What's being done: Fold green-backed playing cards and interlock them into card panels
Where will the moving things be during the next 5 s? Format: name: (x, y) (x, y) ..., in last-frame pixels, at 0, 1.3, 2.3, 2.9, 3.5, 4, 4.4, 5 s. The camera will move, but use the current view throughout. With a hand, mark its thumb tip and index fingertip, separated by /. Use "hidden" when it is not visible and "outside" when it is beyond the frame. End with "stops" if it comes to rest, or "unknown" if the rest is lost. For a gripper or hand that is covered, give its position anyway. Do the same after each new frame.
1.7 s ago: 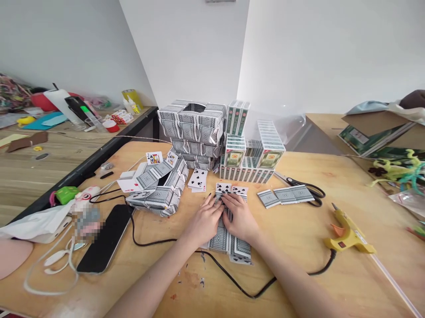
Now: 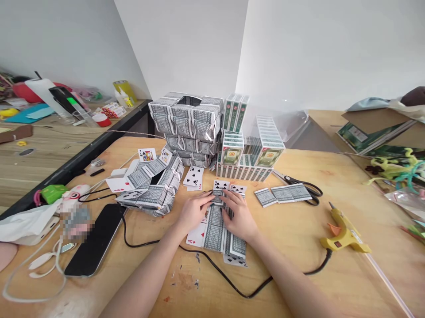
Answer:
interlocked playing card panel: (224, 225) (225, 224) (228, 218) stops
left hand: (209, 203)/(216, 196) (209, 209)/(217, 207) (212, 211)/(209, 194) (212, 214)/(217, 197) (216, 224)/(224, 205) (221, 232)/(231, 215) (214, 218)/(218, 205) (218, 221)/(223, 211)
right hand: (225, 209)/(217, 198) (224, 206)/(217, 202) (224, 203)/(222, 195) (222, 206)/(223, 195) (237, 207)/(224, 192) (230, 203)/(223, 194) stops

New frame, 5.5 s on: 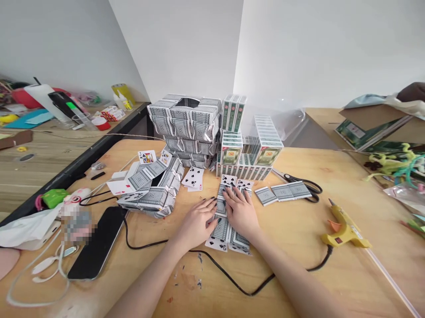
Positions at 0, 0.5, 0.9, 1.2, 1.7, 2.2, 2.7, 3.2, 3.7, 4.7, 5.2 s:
left hand: (216, 220)/(223, 211) (222, 221)/(223, 214) (221, 219)/(222, 208) (224, 218)/(224, 206) (210, 214)/(208, 202) (206, 205)/(208, 216) (213, 233)/(216, 226) (217, 241)/(223, 226) (229, 251)/(224, 242) (209, 229)/(207, 221) (211, 229)/(207, 220)
right hand: (228, 205)/(221, 194) (227, 205)/(221, 194) (223, 207)/(221, 194) (225, 205)/(220, 198) (223, 211)/(221, 197) (222, 213)/(220, 196) unknown

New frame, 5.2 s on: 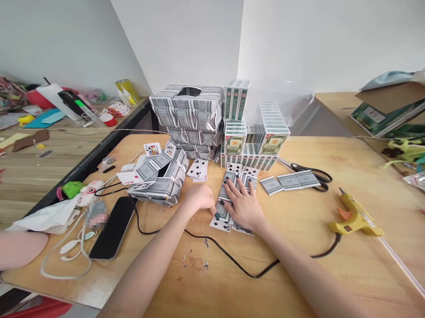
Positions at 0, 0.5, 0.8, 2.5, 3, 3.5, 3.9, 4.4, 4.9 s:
interlocked playing card panel: (236, 200) (235, 199) (236, 200) (237, 199) (238, 195) (238, 195) (236, 195) (221, 201) (219, 200)
long folded card piece: (298, 180) (298, 180) (298, 180) (298, 180) (298, 180) (290, 180) (294, 182) (286, 183) (271, 182)
left hand: (216, 217)/(213, 208) (221, 203)/(214, 204) (223, 204)/(218, 199) unknown
right hand: (224, 202)/(224, 185) (228, 200)/(225, 185) (228, 199)/(224, 185) (251, 182)/(241, 184) (268, 177)/(264, 172) (291, 186)/(286, 175) (294, 183)/(297, 183) (286, 173)/(280, 173) (272, 183)/(269, 172)

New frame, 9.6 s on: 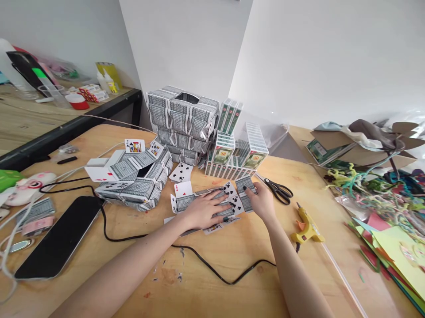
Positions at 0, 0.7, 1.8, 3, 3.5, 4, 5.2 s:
long folded card piece: (247, 193) (245, 192) (245, 194) (245, 195) (244, 196) (242, 199) (239, 201)
right hand: (248, 189)/(249, 193) (245, 188)/(245, 189) (246, 190)/(246, 190) (245, 190)/(243, 188) (244, 191)/(242, 191) (242, 193)/(240, 195) (244, 191)/(245, 196)

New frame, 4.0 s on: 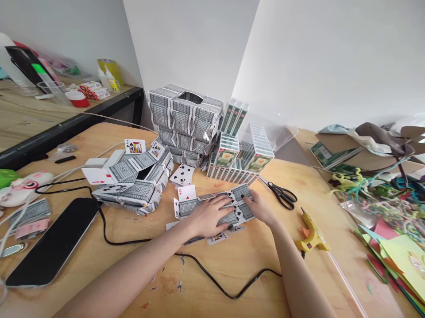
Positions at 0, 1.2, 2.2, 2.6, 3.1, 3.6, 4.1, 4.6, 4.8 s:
interlocked playing card panel: (209, 216) (209, 215) (211, 215) (212, 215) (211, 214) (209, 214) (208, 214) (212, 225) (218, 233)
long folded card piece: (244, 203) (242, 205) (239, 206) (238, 206) (234, 203) (229, 205) (233, 202) (244, 218) (253, 230)
left hand: (229, 227)/(236, 209) (229, 227)/(228, 208) (230, 226)/(229, 208) (230, 226)/(230, 208) (229, 227)/(229, 208) (230, 227)/(229, 208) (228, 227)/(231, 209) (228, 229)/(238, 221) (234, 239)/(244, 236)
right hand: (245, 196)/(243, 199) (247, 194)/(247, 200) (244, 197)/(245, 202) (242, 195)/(244, 202) (235, 200)/(235, 200) (235, 205)/(232, 200) (237, 199)/(235, 199) (252, 195)/(256, 186) (252, 195)/(257, 189)

